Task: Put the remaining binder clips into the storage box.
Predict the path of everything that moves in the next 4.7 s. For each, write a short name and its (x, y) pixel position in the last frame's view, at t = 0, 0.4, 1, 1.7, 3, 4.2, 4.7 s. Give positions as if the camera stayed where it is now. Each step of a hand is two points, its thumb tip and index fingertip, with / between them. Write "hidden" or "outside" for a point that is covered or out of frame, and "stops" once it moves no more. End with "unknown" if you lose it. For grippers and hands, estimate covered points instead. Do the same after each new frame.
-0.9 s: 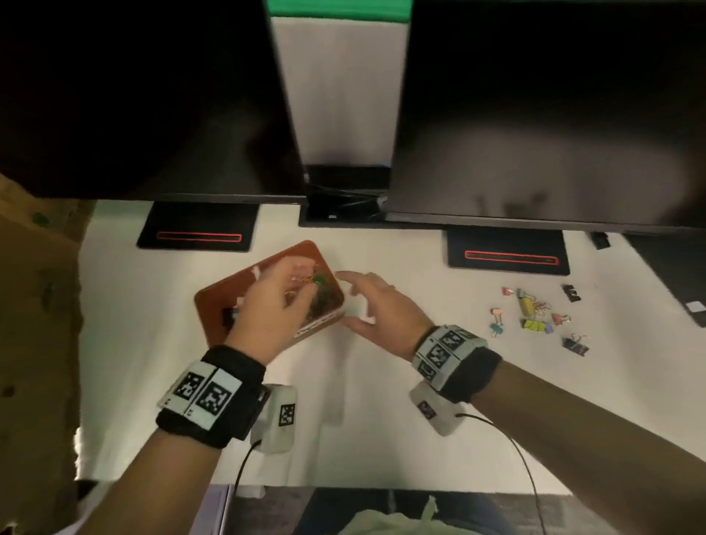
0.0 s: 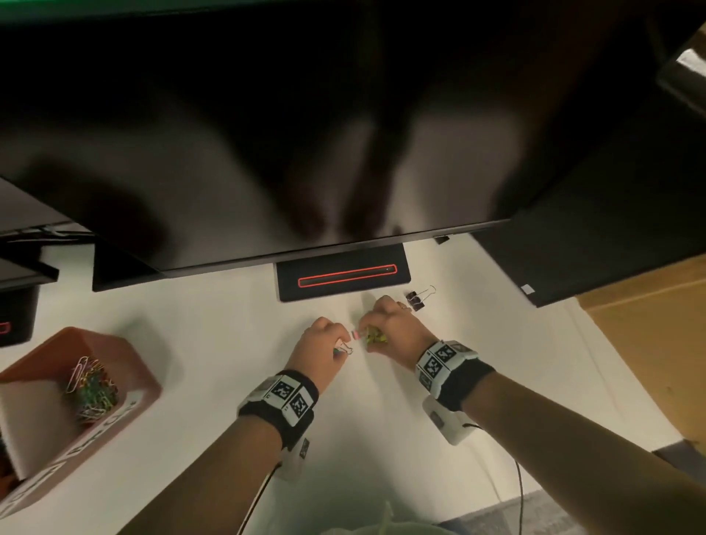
yellow binder clips: (374, 334) (379, 330) (392, 328) outside hidden hidden hidden
small pink and teal binder clips: (343, 349) (347, 341) (352, 340) outside hidden hidden hidden
blue and pink binder clips: (394, 354) (394, 354) (394, 354) (394, 354) (394, 354) (343, 356) (87, 405)
black binder clip: (418, 362) (418, 362) (418, 362) (418, 362) (422, 347) (401, 344) (210, 385)
left hand: (343, 350)/(349, 340) (351, 341)/(358, 323) (356, 339)/(354, 334) outside (363, 318)/(364, 313) (341, 357)/(349, 358) (103, 410)/(103, 406)
right hand: (366, 349)/(358, 330) (374, 347)/(368, 330) (389, 340)/(381, 320) outside (425, 356)/(434, 352) (395, 354)/(391, 348) (200, 405)/(196, 393)

